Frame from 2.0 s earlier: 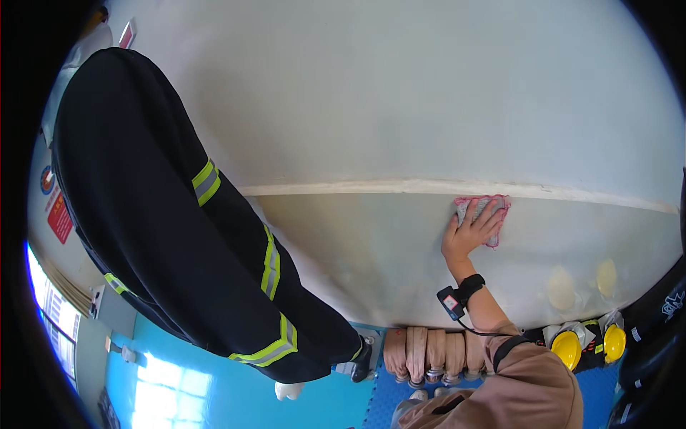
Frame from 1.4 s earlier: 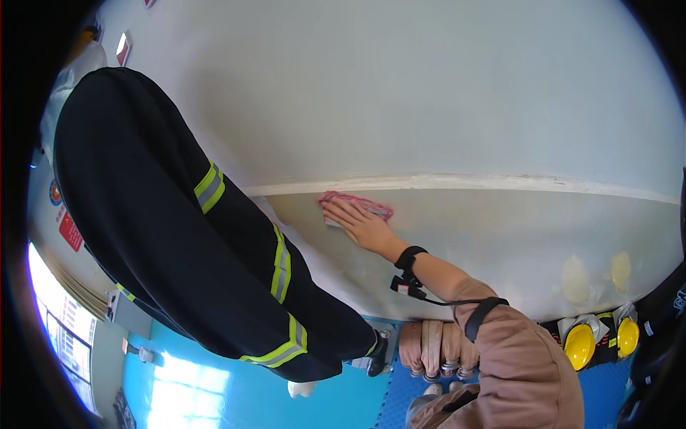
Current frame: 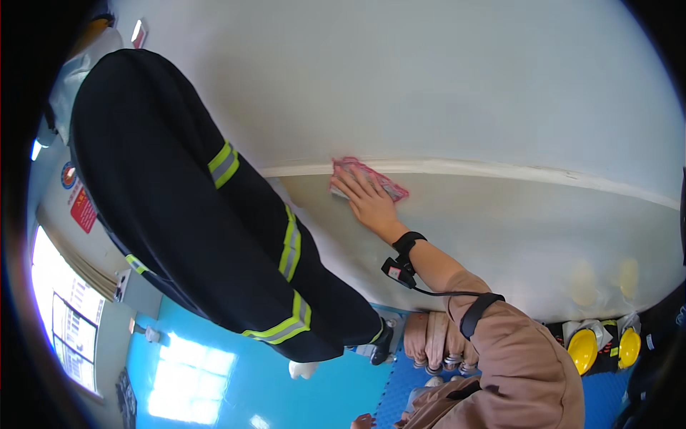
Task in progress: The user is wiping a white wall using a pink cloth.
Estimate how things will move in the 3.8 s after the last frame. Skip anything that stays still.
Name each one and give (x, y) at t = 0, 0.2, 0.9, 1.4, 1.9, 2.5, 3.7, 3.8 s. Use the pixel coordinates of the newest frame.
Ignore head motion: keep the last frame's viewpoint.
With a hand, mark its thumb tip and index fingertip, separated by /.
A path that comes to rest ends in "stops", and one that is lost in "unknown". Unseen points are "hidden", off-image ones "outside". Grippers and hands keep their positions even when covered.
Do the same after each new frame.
pink cloth: (366, 180) (372, 186) (613, 209) (454, 201) (607, 210) (520, 196) (608, 208) (597, 204)
right hand: (353, 200)/(336, 179) (367, 206)/(347, 186) (601, 197)/(621, 193) (445, 222)/(427, 205) (584, 210)/(602, 194) (492, 209)/(502, 185) (592, 195)/(614, 193) (577, 193)/(602, 187)

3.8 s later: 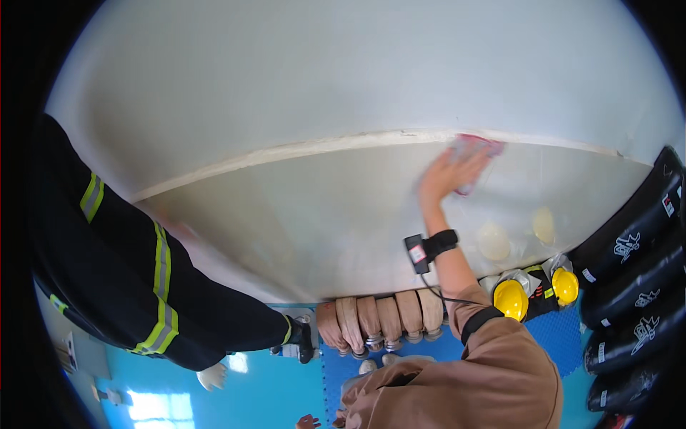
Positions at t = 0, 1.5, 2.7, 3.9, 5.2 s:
pink cloth: (472, 158) (585, 165) (588, 166) (523, 159) (566, 151)
left hand: (305, 418)/(310, 414) (383, 423)/(380, 419) (392, 421)/(391, 417) (395, 425)/(396, 420) (388, 416)/(387, 412)
right hand: (445, 151)/(474, 139) (575, 157)/(587, 157) (585, 159)/(594, 163) (505, 172)/(515, 150) (548, 156)/(563, 141)

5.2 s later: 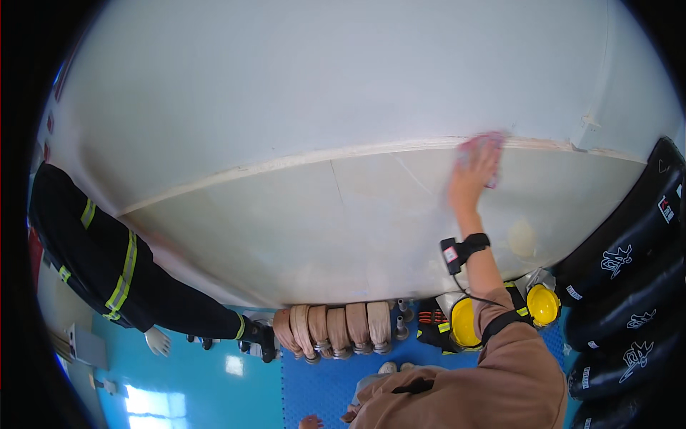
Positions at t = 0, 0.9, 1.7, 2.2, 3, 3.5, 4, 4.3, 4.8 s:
pink cloth: (482, 154) (399, 176) (590, 172) (564, 167) (558, 151) (584, 168) (537, 161) (457, 166) (577, 171)
left hand: (312, 417)/(314, 414) (303, 378)/(306, 376) unknown
right hand: (458, 162)/(474, 142) (382, 193)/(385, 168) (589, 165)/(597, 173) (549, 159)/(565, 157) (547, 167)/(549, 148) (576, 173)/(585, 162) (519, 156)/(537, 147) (443, 188)/(445, 161) (564, 166)/(578, 163)

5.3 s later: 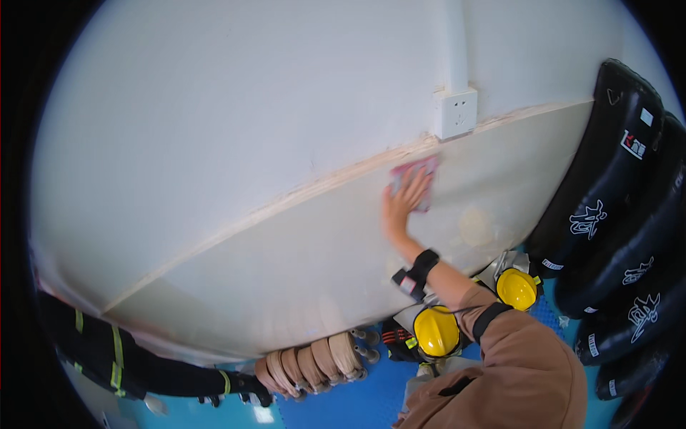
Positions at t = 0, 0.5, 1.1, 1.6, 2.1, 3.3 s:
pink cloth: (415, 180) (435, 169) (543, 127) (544, 128) (447, 156) (492, 142)
right hand: (387, 187)/(411, 168) (405, 177)/(427, 155) (536, 122)/(548, 118) (535, 120)/(545, 120) (424, 172)/(432, 146) (473, 144)/(488, 128)

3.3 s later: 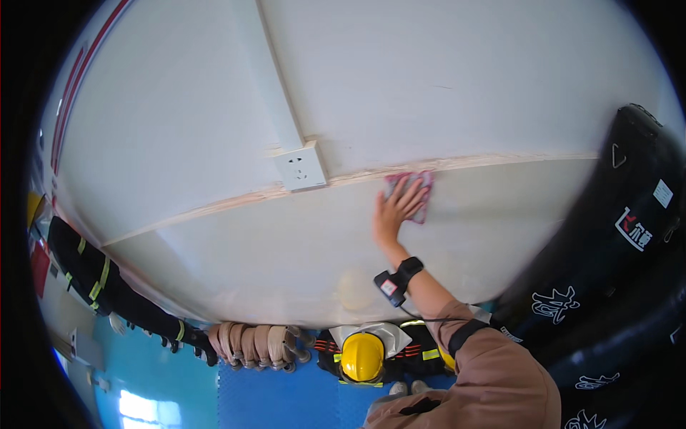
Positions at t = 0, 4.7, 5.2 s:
pink cloth: (408, 193) (446, 224) (571, 203)
right hand: (382, 192)/(409, 177) (437, 240)/(434, 222) (563, 199)/(572, 202)

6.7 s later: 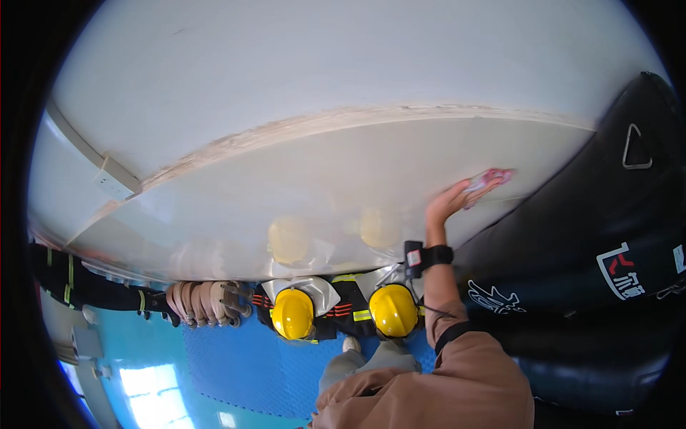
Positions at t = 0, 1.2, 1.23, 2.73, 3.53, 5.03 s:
pink cloth: (487, 182) (369, 213) (380, 212) (229, 208) (394, 200) (412, 196)
right hand: (471, 181)/(498, 183) (356, 202)/(396, 213) (366, 202)/(403, 212) (227, 223)/(220, 200) (402, 218)/(376, 210) (426, 210)/(398, 208)

